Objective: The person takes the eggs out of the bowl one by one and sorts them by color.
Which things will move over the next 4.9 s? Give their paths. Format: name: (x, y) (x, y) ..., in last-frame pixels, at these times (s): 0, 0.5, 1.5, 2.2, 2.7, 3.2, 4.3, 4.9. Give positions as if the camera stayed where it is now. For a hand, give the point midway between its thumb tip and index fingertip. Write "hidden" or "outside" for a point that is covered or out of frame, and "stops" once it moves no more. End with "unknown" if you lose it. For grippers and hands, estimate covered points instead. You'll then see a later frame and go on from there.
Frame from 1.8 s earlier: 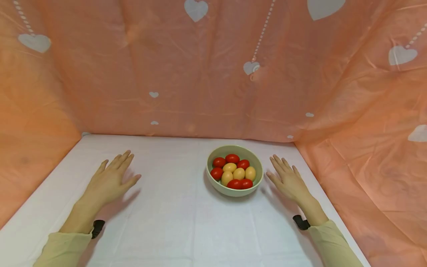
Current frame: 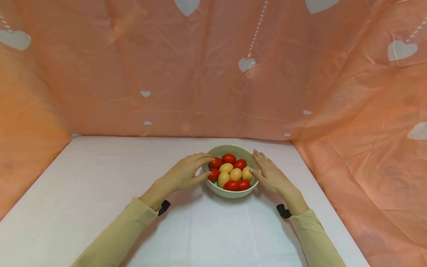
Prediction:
yellow egg: (226, 168) (226, 168) (227, 168) (227, 168) (225, 167) (221, 164) (186, 157) (160, 161)
left hand: (210, 167) (222, 168) (226, 169) (225, 169) (223, 167) (219, 165) (184, 158) (158, 163)

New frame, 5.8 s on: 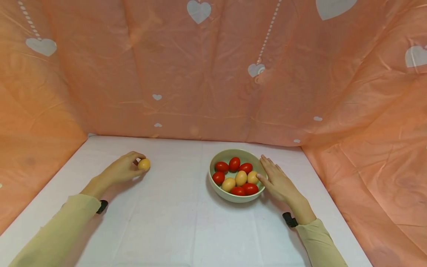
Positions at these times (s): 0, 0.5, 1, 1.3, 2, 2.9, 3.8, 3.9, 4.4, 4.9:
yellow egg: (144, 165) (142, 165) (143, 165) (143, 165) (141, 165) (140, 165) (122, 163) stops
left hand: (143, 165) (140, 165) (141, 164) (142, 164) (143, 163) (144, 163) (184, 155) (191, 156) (224, 164) (238, 175)

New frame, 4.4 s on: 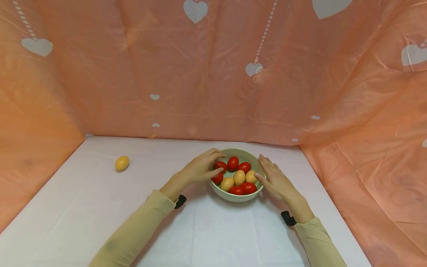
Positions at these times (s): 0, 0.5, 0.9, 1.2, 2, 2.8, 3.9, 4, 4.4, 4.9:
yellow egg: (240, 177) (240, 177) (240, 177) (239, 179) (239, 178) (231, 161) (186, 156) (181, 157) (164, 163) (145, 165)
left hand: (222, 164) (236, 174) (238, 178) (238, 178) (239, 178) (231, 162) (185, 156) (180, 158) (162, 162) (144, 166)

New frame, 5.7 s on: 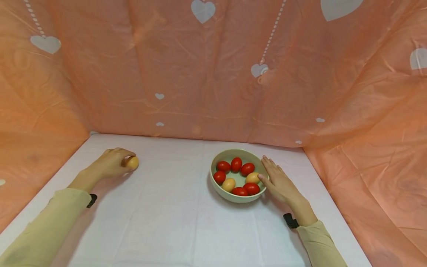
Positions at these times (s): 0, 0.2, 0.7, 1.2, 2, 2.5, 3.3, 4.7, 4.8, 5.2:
left hand: (132, 163) (130, 163) (131, 162) (137, 159) (181, 157) (208, 160) (229, 182) (230, 183) (231, 182) (231, 178)

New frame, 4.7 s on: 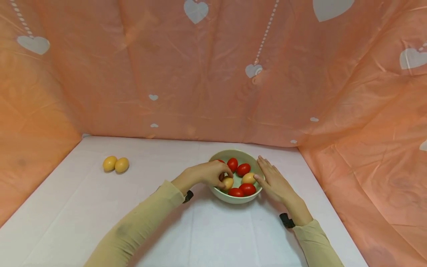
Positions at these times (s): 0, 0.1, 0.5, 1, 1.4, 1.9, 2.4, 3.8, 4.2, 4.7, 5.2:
yellow egg: (228, 183) (228, 182) (229, 178) (228, 172) (219, 167) (204, 161) (185, 159) (140, 166) (136, 166) stops
left hand: (226, 184) (226, 183) (227, 178) (226, 173) (217, 168) (202, 162) (183, 161) (139, 167) (134, 166) stops

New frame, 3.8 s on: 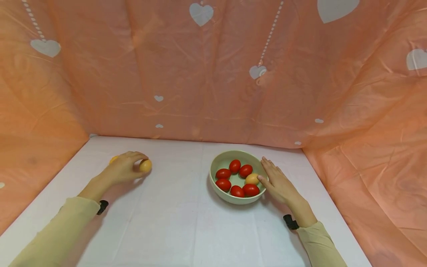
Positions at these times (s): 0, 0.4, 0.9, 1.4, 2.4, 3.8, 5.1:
left hand: (144, 166) (140, 166) (138, 166) (140, 164) (181, 157) (241, 170) (249, 180)

